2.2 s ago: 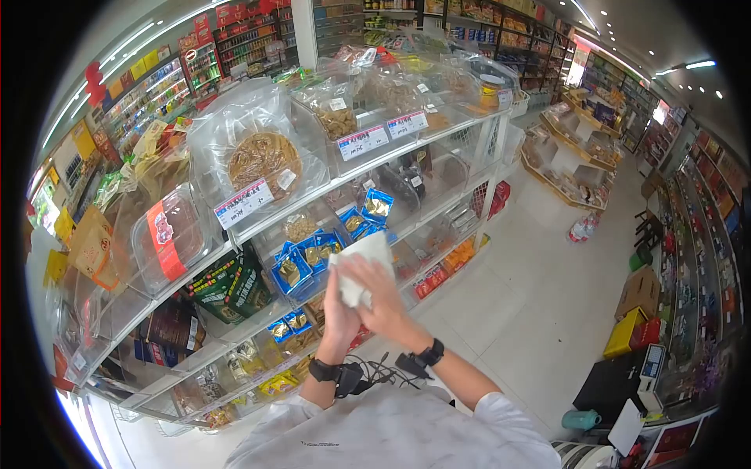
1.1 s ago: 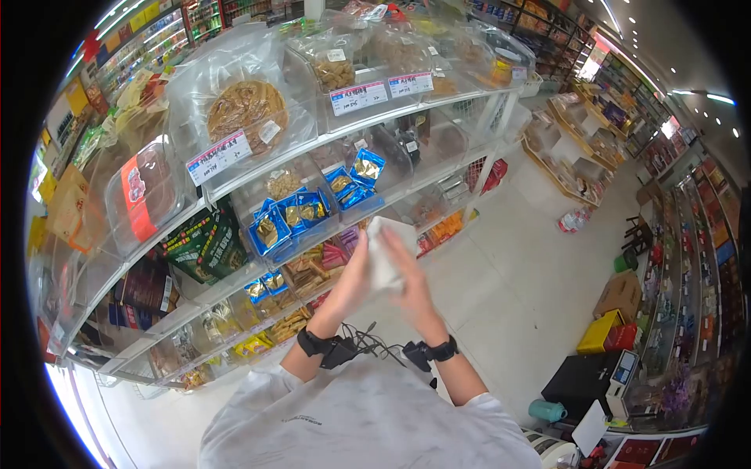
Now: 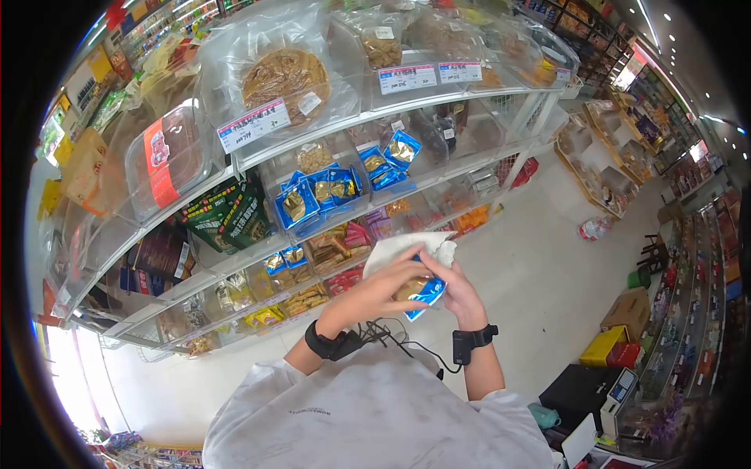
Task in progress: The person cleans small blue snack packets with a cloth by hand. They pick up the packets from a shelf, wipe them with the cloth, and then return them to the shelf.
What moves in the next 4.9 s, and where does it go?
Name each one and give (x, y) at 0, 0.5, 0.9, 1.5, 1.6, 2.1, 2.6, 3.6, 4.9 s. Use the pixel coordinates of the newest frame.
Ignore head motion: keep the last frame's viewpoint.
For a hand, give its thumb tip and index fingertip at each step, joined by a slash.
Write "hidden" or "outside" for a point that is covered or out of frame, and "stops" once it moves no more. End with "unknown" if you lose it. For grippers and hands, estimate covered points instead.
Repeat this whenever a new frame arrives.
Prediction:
white cleaning cloth: (407, 251) (376, 230) (373, 228) (408, 159) (421, 160) (439, 239) (431, 315) (433, 319) (405, 217)
blue and gold snack packet: (421, 287) (358, 242) (358, 257) (405, 147) stops
blue and gold snack packet: hidden hidden hidden hidden hidden hidden hidden (293, 262) (391, 247)
left hand: (421, 310)/(432, 272) (320, 238)/(321, 232) (325, 240)/(324, 238) (317, 241)/(327, 247) (302, 244)/(313, 244) (276, 270)/(277, 270) (291, 273)/(291, 268) (299, 267)/(295, 263) (369, 221)/(412, 220)
right hand: (426, 257)/(419, 246) (351, 236)/(357, 225) (351, 239)/(356, 234) (411, 139)/(415, 146) (428, 143)/(431, 149) (451, 224)/(456, 222) (444, 303)/(451, 302) (440, 307)/(443, 304) (400, 244)/(413, 211)

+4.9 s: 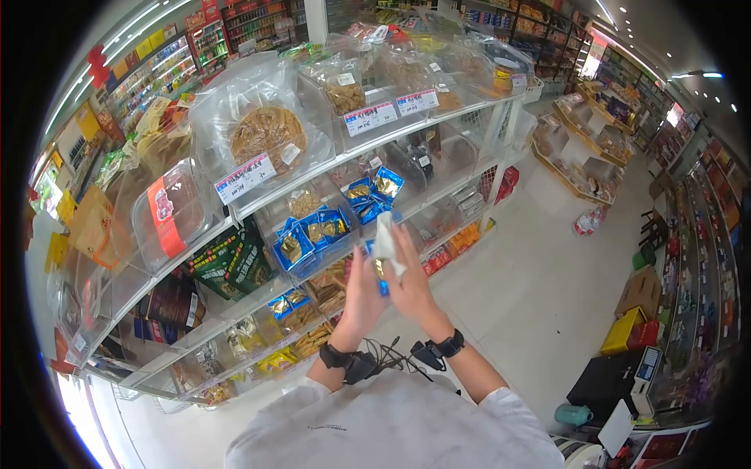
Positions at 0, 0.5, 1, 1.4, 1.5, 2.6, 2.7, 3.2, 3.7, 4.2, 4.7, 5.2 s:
white cleaning cloth: (386, 240) (411, 262) (381, 248) (323, 244) (338, 251) (325, 233) (344, 217) (408, 204) (423, 202) (409, 225) (341, 263) (370, 257)
blue and gold snack packet: (379, 270) (372, 255) (365, 248) (339, 284) (335, 278) (318, 231) (331, 224) (390, 186) (363, 184) stops
left hand: (354, 248)/(393, 242) (343, 248)/(370, 250) (338, 258)/(331, 236) (297, 263)/(322, 255) (280, 267)/(309, 262) (292, 228)/(317, 215) (310, 211)/(338, 200) (372, 196)/(379, 195) (431, 204)/(422, 173) (336, 274)/(339, 239) (308, 250)/(312, 250) (334, 240)/(332, 233)
right hand: (385, 265)/(393, 234) (397, 252)/(391, 245) (366, 265)/(370, 257) (318, 269)/(320, 249) (337, 245)/(338, 248) (344, 267)/(315, 244) (357, 244)/(340, 217) (402, 180)/(405, 185) (428, 188)/(428, 181) (413, 216)/(415, 210) (375, 254)/(375, 252) (426, 254)/(424, 248)

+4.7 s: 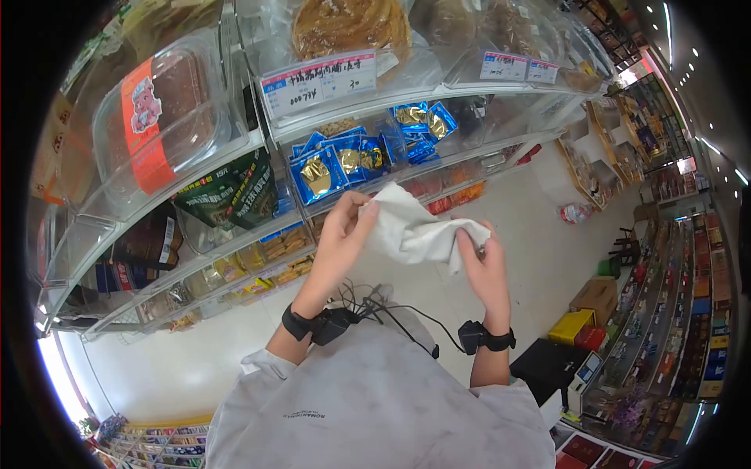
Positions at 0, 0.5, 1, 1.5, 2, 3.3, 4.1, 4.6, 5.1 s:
white cleaning cloth: (417, 232) (450, 231) (469, 262) (475, 233) (493, 252) (457, 247) hidden hidden (445, 242)
left hand: (376, 207)/(375, 204) (418, 202)/(407, 186) (482, 244)/(478, 240) (459, 207)/(452, 210) (487, 247)/(483, 249) (390, 224)/(403, 233) (292, 243)/(289, 242) (286, 238)/(282, 234) (356, 236)/(350, 225)
right hand: (462, 233)/(457, 227) (506, 244)/(506, 236) (490, 273)/(489, 257) (504, 260)/(503, 258) (508, 261)/(525, 227) (467, 244)/(461, 238) (413, 247)/(413, 241) (416, 250)/(414, 243) (450, 244)/(448, 234)

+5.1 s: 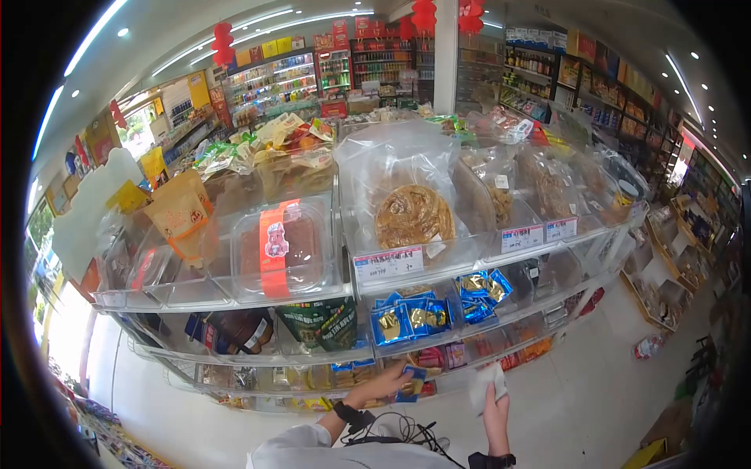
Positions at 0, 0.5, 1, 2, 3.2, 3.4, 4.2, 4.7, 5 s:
white cleaning cloth: (486, 386) (459, 352) (467, 333) (516, 361) (456, 364) (418, 355) (475, 352) (537, 326) (539, 320)
blue and gold snack packet: (410, 382) hidden hidden (484, 339) (434, 354) (417, 335) (447, 342) (503, 315) (511, 303)
left hand: (412, 373)/(409, 366) (436, 333)/(460, 334) (448, 323)/(469, 321) (484, 342)/(458, 309) (415, 347)/(410, 321) (408, 359)/(408, 333) (446, 336)/(449, 331) (509, 316)/(503, 321) (490, 323)/(491, 331)
right hand: (489, 387)/(490, 380) (440, 381)/(446, 351) (458, 355)/(464, 326) (492, 362)/(502, 344) (438, 364)/(438, 350) (416, 369)/(421, 341) (460, 352)/(463, 340) (532, 320)/(528, 317) (536, 305)/(531, 309)

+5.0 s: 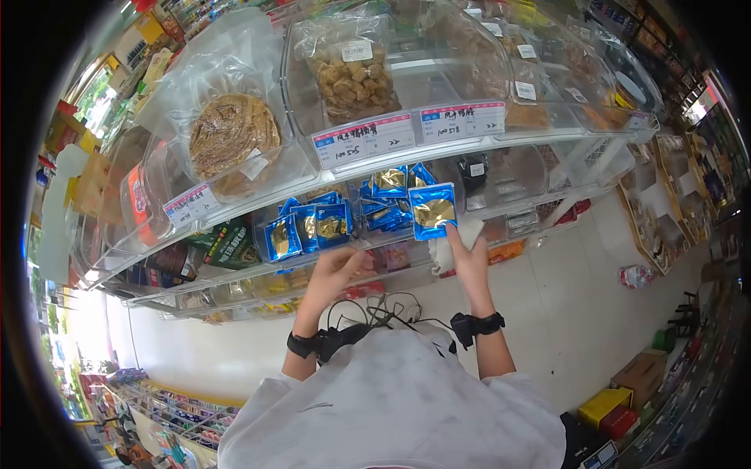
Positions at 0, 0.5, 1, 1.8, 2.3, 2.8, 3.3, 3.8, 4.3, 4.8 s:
white cleaning cloth: (455, 246) (436, 225) (405, 332) (359, 359) (362, 359) (350, 327) (380, 339) (313, 334) (293, 337) (356, 355)
blue and gold snack packet: (433, 211) (419, 186) stops
blue and gold snack packet: hidden hidden hidden hidden hidden (310, 321) (310, 310) (307, 303) (305, 295) (330, 318)
left hand: (364, 252)/(371, 260) (346, 294)/(362, 296) (300, 277)/(308, 277) (286, 277)/(283, 271) (283, 274)/(277, 265) (304, 312)/(310, 317) (292, 295)/(317, 294) (294, 305)/(338, 301) (283, 289)/(315, 306) (328, 307)/(345, 300)
right hand: (450, 227)/(449, 228) (435, 218)/(437, 215) (403, 324)/(412, 320) (356, 353)/(362, 352) (358, 358)/(365, 350) (342, 327)/(345, 313) (352, 338)/(371, 317) (288, 345)/(295, 323) (286, 356)/(283, 328) (330, 349)/(346, 323)

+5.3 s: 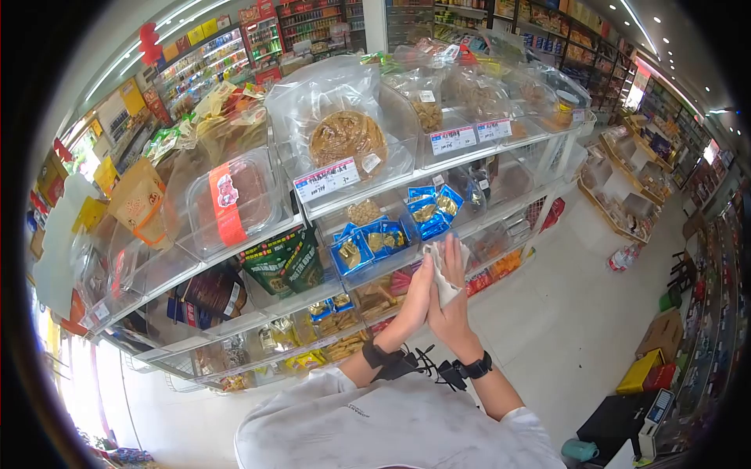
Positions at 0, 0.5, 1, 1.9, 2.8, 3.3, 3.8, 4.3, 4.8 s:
white cleaning cloth: (448, 269) (424, 275) (468, 276) (390, 280) (484, 241) (461, 185) (465, 208) (482, 315) (451, 320)
blue and gold snack packet: (424, 259) (401, 253) (428, 276) (352, 276) (455, 249) (442, 192) (427, 195) hidden hidden
left hand: (424, 256)/(444, 246) (399, 248)/(417, 231) (424, 253)/(431, 234) (347, 265)/(362, 265) (455, 265)/(453, 273) (432, 248)/(432, 258) (368, 306)/(378, 305) (332, 321)/(331, 317) (331, 323)/(329, 319)
right hand: (429, 283)/(436, 248) (412, 299)/(413, 259) (452, 281)/(452, 259) (372, 287)/(378, 268) (468, 246)/(469, 235) (448, 189)/(450, 194) (469, 207)/(468, 205) (479, 313)/(491, 308) (448, 318)/(459, 309)

